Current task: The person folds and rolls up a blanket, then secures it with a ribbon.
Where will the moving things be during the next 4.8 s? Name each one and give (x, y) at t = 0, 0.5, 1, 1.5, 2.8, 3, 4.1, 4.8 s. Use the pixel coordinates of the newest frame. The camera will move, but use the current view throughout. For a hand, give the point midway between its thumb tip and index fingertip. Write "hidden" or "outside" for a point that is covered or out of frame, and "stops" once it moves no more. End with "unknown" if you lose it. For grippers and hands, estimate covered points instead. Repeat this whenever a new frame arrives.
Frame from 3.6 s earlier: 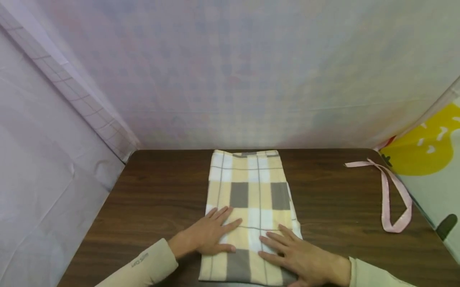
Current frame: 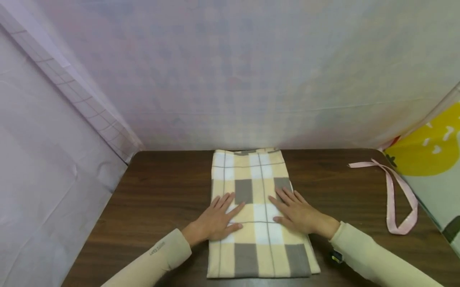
left hand: (249, 212) (247, 255) (241, 264) (239, 256) (246, 257) (245, 257) (242, 247) (242, 234)
right hand: (277, 205) (281, 251) (291, 265) (293, 262) (277, 257) (276, 257) (281, 250) (277, 235)

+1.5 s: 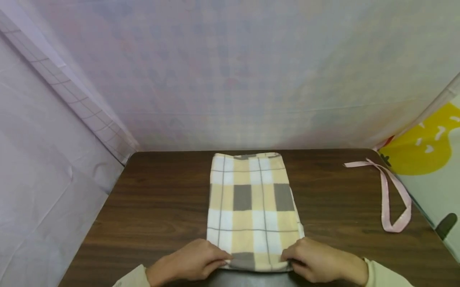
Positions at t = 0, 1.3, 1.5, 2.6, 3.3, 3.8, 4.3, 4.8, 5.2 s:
left hand: (237, 256) (244, 257) (243, 256) (239, 247) (240, 234) (244, 245) (244, 244) (245, 239) (243, 222)
right hand: (291, 261) (275, 256) (274, 256) (279, 249) (275, 234) (275, 238) (276, 244) (276, 237) (273, 223)

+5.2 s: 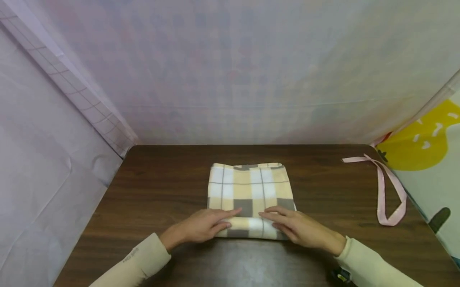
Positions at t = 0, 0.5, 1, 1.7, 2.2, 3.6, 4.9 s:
left hand: (243, 215) (243, 220) (245, 222) (242, 219) (242, 209) (245, 206) (246, 195)
right hand: (273, 217) (271, 221) (271, 223) (275, 220) (275, 214) (273, 207) (275, 196)

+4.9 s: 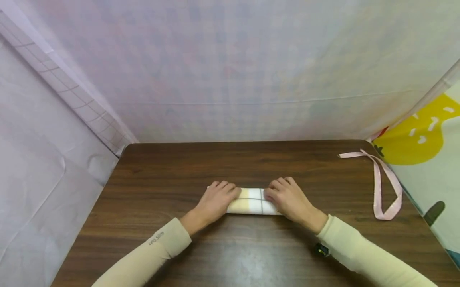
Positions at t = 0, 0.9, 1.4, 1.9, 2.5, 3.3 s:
yellow, white and gray plaid blanket: (253, 201) (252, 199) (250, 193) (251, 180) (252, 170) (252, 169)
left hand: (244, 192) (249, 197) (248, 191) (248, 178) (249, 168) (249, 166)
right hand: (272, 193) (266, 200) (265, 192) (263, 180) (263, 170) (262, 169)

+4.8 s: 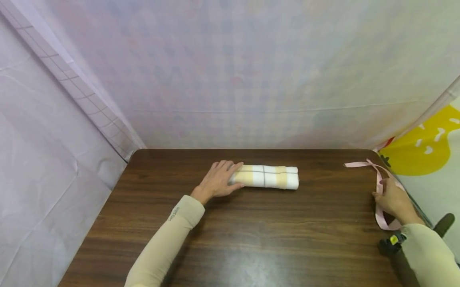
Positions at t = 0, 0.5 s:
right hand: (382, 187) (363, 183)

